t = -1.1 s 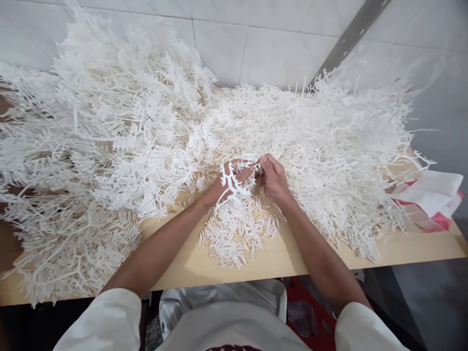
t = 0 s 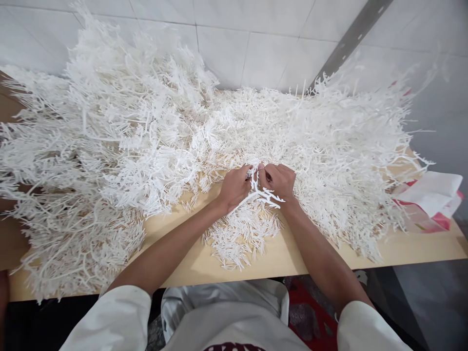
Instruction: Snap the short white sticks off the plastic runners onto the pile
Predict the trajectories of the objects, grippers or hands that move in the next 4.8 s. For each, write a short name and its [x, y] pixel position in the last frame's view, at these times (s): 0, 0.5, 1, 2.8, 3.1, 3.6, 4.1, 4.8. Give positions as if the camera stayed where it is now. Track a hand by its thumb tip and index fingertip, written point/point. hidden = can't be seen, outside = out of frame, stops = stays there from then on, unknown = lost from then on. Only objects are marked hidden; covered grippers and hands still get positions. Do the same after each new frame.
white branched plastic runner with short sticks: [255, 189] [234, 176] [245, 182] [231, 182] [229, 183] [240, 184] [227, 185] [230, 186]
left hand: [256, 175]/[254, 176] [251, 160]/[247, 165] [262, 171]/[258, 176] [255, 162]/[244, 175] [258, 164]/[248, 177] [262, 179]/[250, 184] [255, 162]/[245, 176] [262, 167]/[251, 175]
right hand: [261, 166]/[268, 182] [257, 182]/[265, 198] [261, 163]/[260, 168] [272, 158]/[263, 161] [263, 159]/[258, 168] [261, 168]/[269, 178] [269, 162]/[272, 177] [257, 170]/[258, 178]

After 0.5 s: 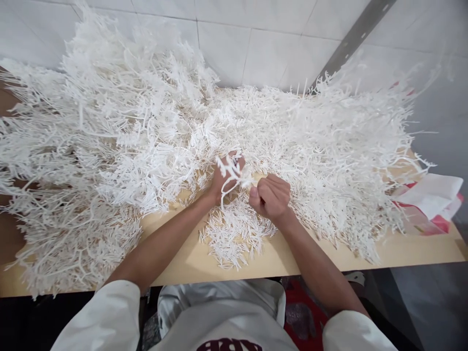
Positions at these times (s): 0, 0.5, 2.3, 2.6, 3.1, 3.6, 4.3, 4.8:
white branched plastic runner with short sticks: [233, 175] [244, 181] [230, 181] [228, 182] [239, 183] [226, 184] [229, 185] [231, 184]
left hand: [250, 159]/[246, 165] [261, 170]/[258, 175] [254, 161]/[243, 174] [257, 163]/[247, 176] [261, 179]/[249, 183] [254, 161]/[244, 175] [262, 166]/[250, 175] [261, 169]/[246, 179]
right hand: [256, 182]/[264, 197] [260, 162]/[259, 167] [271, 157]/[262, 160] [263, 158]/[257, 167] [261, 167]/[269, 178] [269, 161]/[271, 176] [256, 169]/[257, 177] [256, 173]/[257, 178]

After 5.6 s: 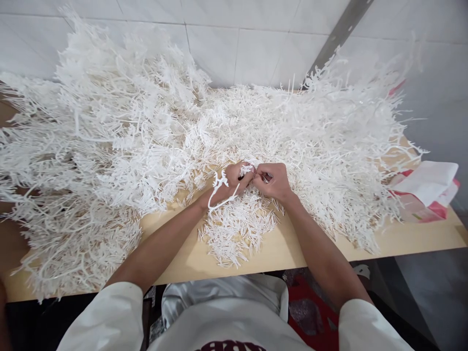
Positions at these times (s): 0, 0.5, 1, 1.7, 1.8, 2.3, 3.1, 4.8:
white branched plastic runner with short sticks: [227, 184] [215, 184] [218, 187] [219, 186] [219, 186] [222, 188] [218, 184] [221, 186]
left hand: [254, 170]/[250, 178] [240, 154]/[232, 168] [252, 158]/[246, 168] [250, 158]/[244, 169] [250, 158]/[244, 170] [250, 160]/[244, 171] [244, 153]/[240, 163] [248, 155]/[239, 166]
right hand: [256, 177]/[263, 185] [270, 180]/[270, 189] [256, 154]/[256, 164] [250, 168]/[250, 169] [249, 168]/[250, 167] [249, 170]/[248, 170] [273, 163]/[271, 176] [255, 175]/[254, 186]

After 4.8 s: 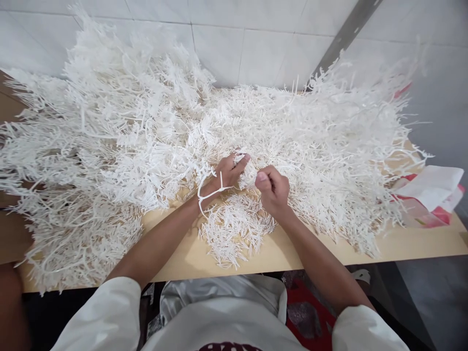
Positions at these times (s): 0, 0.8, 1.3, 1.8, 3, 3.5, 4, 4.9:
left hand: [249, 155]/[240, 166] [248, 157]/[245, 155] [252, 161]/[249, 160] [255, 164]/[250, 168] [247, 166]/[246, 167] [250, 166]/[247, 171] [250, 163]/[246, 170] unknown
right hand: [256, 175]/[255, 186] [267, 206]/[267, 217] [258, 165]/[251, 153] [258, 159]/[258, 160] [251, 163]/[251, 167] [253, 164]/[250, 165] [254, 170]/[249, 170] [256, 174]/[253, 174]

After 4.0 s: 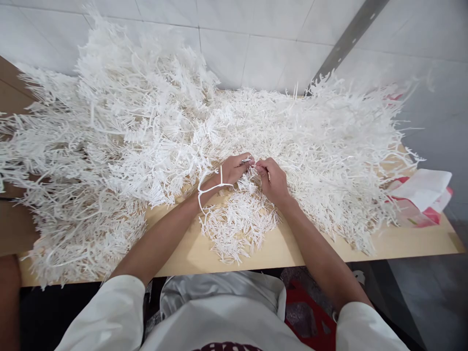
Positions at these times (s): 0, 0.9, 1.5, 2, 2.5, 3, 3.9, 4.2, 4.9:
right hand: [259, 168]/[253, 168] [262, 172]/[258, 172] [268, 156]/[267, 161] [257, 165]/[260, 172] [256, 179]/[260, 185] [252, 171]/[251, 164] [258, 164]/[257, 160] [261, 163]/[261, 167] [264, 160]/[262, 155]

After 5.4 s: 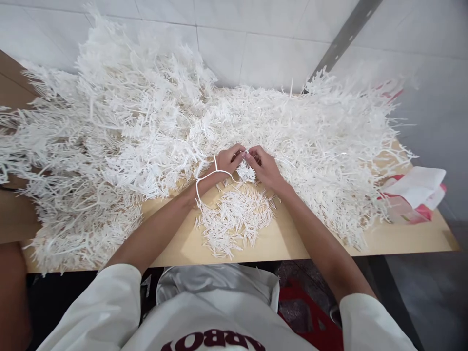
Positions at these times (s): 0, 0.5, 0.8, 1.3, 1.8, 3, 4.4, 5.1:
white branched plastic runner with short sticks: [217, 171] [221, 176] [224, 177] [217, 173] [216, 175] [215, 172] [218, 179] [220, 180]
right hand: [246, 157]/[248, 159] [250, 161]/[252, 168] [251, 162]/[254, 170] [256, 149]/[262, 157] [248, 157]/[252, 166] [249, 160]/[247, 164] [246, 162]/[240, 157] [247, 160]/[250, 171]

